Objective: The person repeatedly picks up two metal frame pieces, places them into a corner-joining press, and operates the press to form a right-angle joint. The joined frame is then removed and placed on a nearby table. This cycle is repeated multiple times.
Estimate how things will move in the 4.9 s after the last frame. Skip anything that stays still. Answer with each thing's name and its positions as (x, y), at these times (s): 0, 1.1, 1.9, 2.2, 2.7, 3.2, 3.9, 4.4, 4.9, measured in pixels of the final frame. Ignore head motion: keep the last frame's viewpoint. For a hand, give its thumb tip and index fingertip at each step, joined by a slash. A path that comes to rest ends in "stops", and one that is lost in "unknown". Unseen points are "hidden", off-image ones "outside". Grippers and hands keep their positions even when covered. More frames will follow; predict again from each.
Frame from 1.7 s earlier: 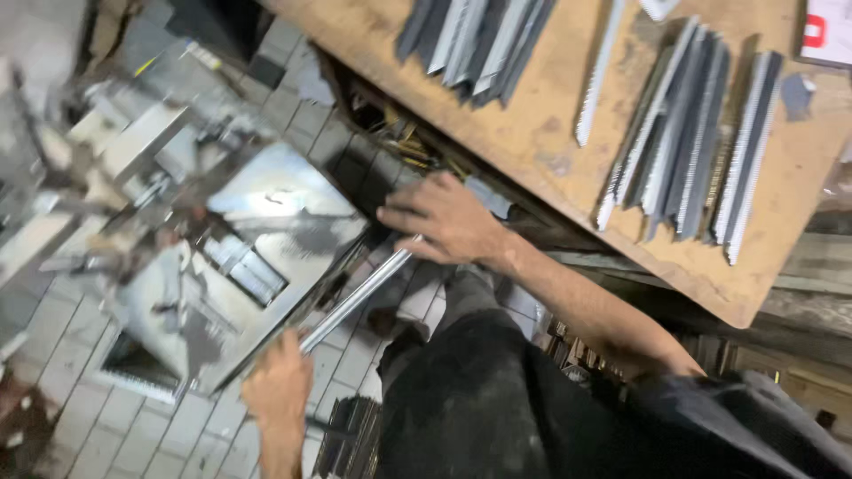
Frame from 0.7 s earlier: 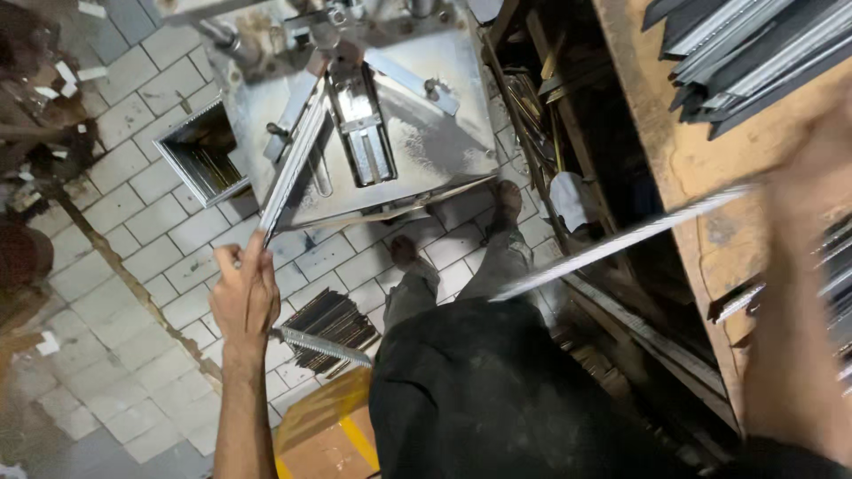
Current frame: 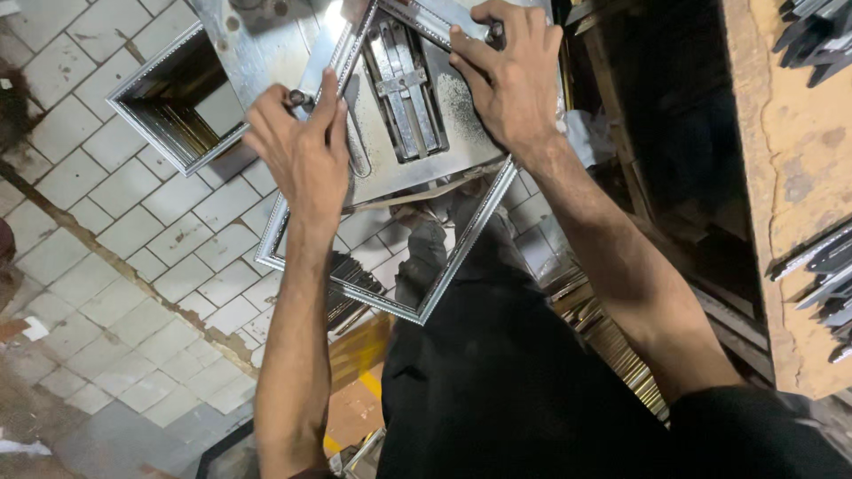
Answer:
silver rectangular frame: (393, 166) (397, 164) (388, 207) (403, 207) (415, 175) (407, 166) (405, 178) (382, 192) outside
left hand: (344, 109)/(329, 81) (356, 69)/(339, 46) (278, 295)/(285, 288) (379, 80)/(361, 59) (381, 94)/(357, 73) (358, 92)/(339, 68) (359, 94)/(345, 73) (290, 188)/(262, 207) (572, 35)/(568, 8)
right hand: (458, 59)/(456, 39) (454, 53)/(447, 27) (417, 151)/(426, 118) (462, 272)/(467, 281) (490, 96)/(481, 60) (469, 66)/(462, 43) (465, 70)/(455, 48) (467, 141)/(459, 103) (827, 157)/outside

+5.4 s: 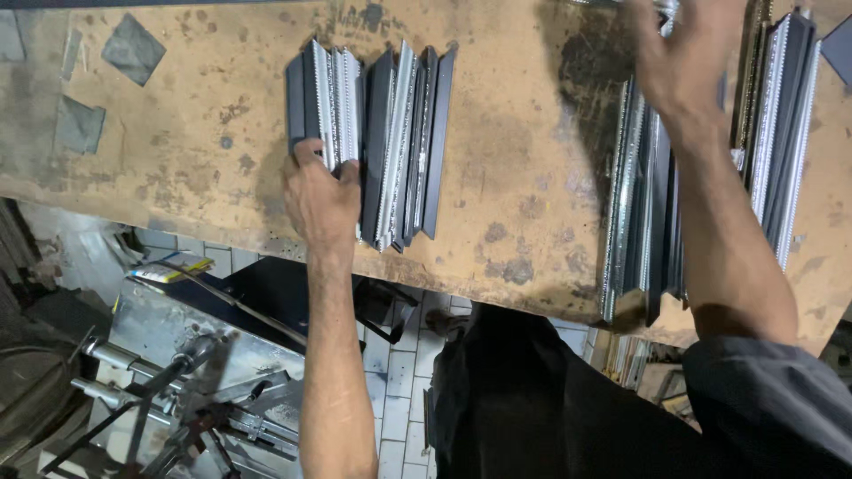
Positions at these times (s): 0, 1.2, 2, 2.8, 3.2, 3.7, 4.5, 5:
short silver frame strip: (324, 106) (331, 121) (208, 159) (212, 448) (223, 429) (224, 427) (219, 427) outside
long silver frame strip: hidden (712, 178) (708, 174) (331, 364) (298, 358) (301, 344) (315, 342) (367, 377)
left hand: (352, 166)/(310, 146) (322, 167)/(309, 169) (276, 203)/(244, 208) (258, 425)/(241, 427) (255, 419)/(237, 417) (248, 405)/(233, 405) (258, 407)/(244, 405) (316, 463)/(301, 459)
right hand: (639, 1)/outside (700, 182)/(703, 180) (728, 159)/(704, 176) (322, 370)/(298, 368) (270, 367)/(249, 369) (264, 360)/(252, 356) (271, 368)/(261, 358) (427, 365)/(397, 356)

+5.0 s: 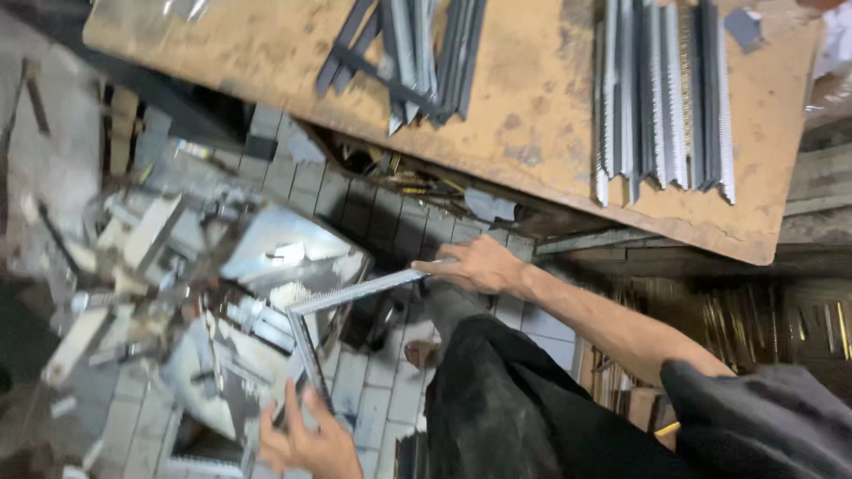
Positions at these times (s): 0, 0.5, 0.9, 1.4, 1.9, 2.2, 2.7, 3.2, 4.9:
short silver frame strip: (310, 366) outside stops
long silver frame strip: (379, 283) (518, 52) stops
short dark-backed frame strip: (386, 80) (382, 100) (358, 41) outside outside outside outside outside hidden
left hand: (308, 389)/(290, 385) (373, 107)/(338, 96) (353, 113)/(333, 90) (363, 40)/(369, 35) (410, 37)/(416, 30) (364, 15)/(370, 1) outside outside (475, 134)/(473, 108)
right hand: (437, 282)/(411, 265) (577, 91)/(596, 69) (648, 115)/(654, 110) (642, 122)/(650, 117) (423, 103)/(434, 40) (386, 124)/(370, 78) (373, 113)/(374, 58) (393, 107)/(374, 74) (788, 66)/(791, 73)

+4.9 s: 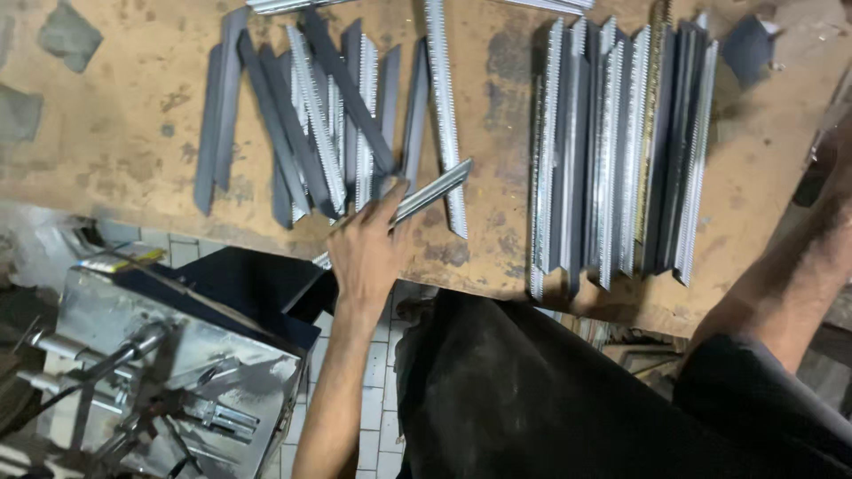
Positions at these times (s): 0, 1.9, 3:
short silver frame strip: (399, 210) (244, 428) (208, 391)
left hand: (401, 212)/(394, 184) (271, 449)/(252, 448) (221, 397)/(205, 395)

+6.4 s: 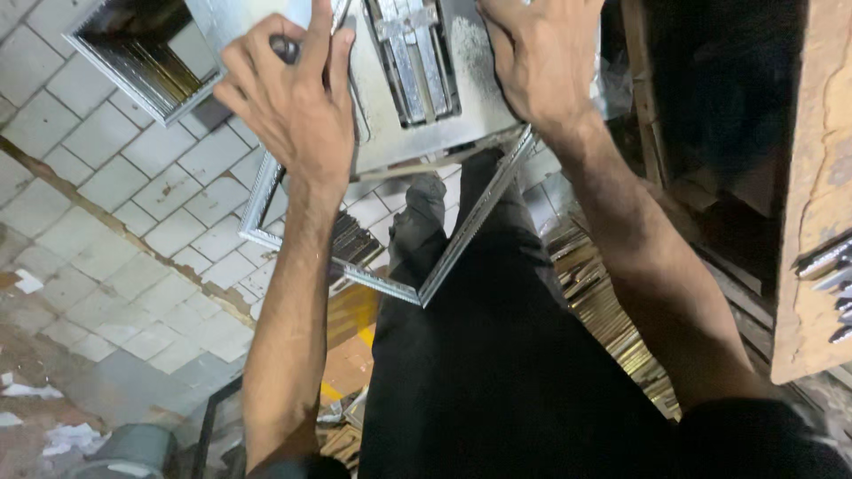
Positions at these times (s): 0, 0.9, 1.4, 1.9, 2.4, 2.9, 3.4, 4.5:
silver rectangular frame: (406, 120) (400, 135) (401, 109) (370, 121) (387, 157) (401, 161) (403, 130) (398, 133)
left hand: (342, 40)/(324, 5) (353, 27)/outside (346, 62)/(305, 22) (324, 241)/(338, 225) outside (389, 0)/outside (347, 34)/outside (347, 16)/outside
right hand: (489, 20)/(484, 10) outside outside unknown

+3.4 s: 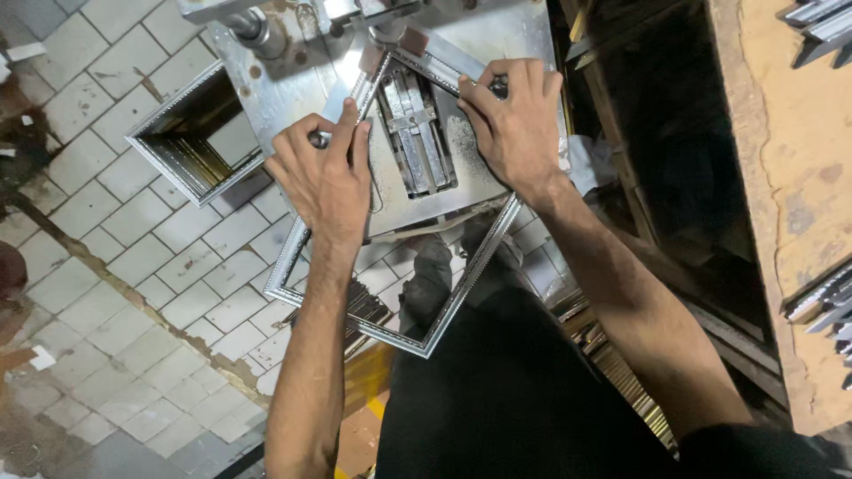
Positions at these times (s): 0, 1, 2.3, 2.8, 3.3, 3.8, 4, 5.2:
silver rectangular frame: (410, 202) (406, 205) outside outside hidden hidden hidden hidden
short silver frame strip: hidden hidden outside outside (524, 86) (351, 141) (338, 134) (362, 84)
long silver frame strip: hidden hidden hidden (849, 267) outside (650, 189) (533, 144) (512, 99)
left hand: (365, 131)/(350, 106) (365, 118)/(350, 99) outside outside (492, 146)/(481, 128) (341, 212)/(331, 179) (334, 180)/(320, 158) (367, 104)/(352, 84)
right hand: (460, 99)/(463, 83) (454, 95)/(456, 82) outside outside outside (618, 198)/(618, 169) (514, 155)/(507, 127) (463, 81)/(463, 66)

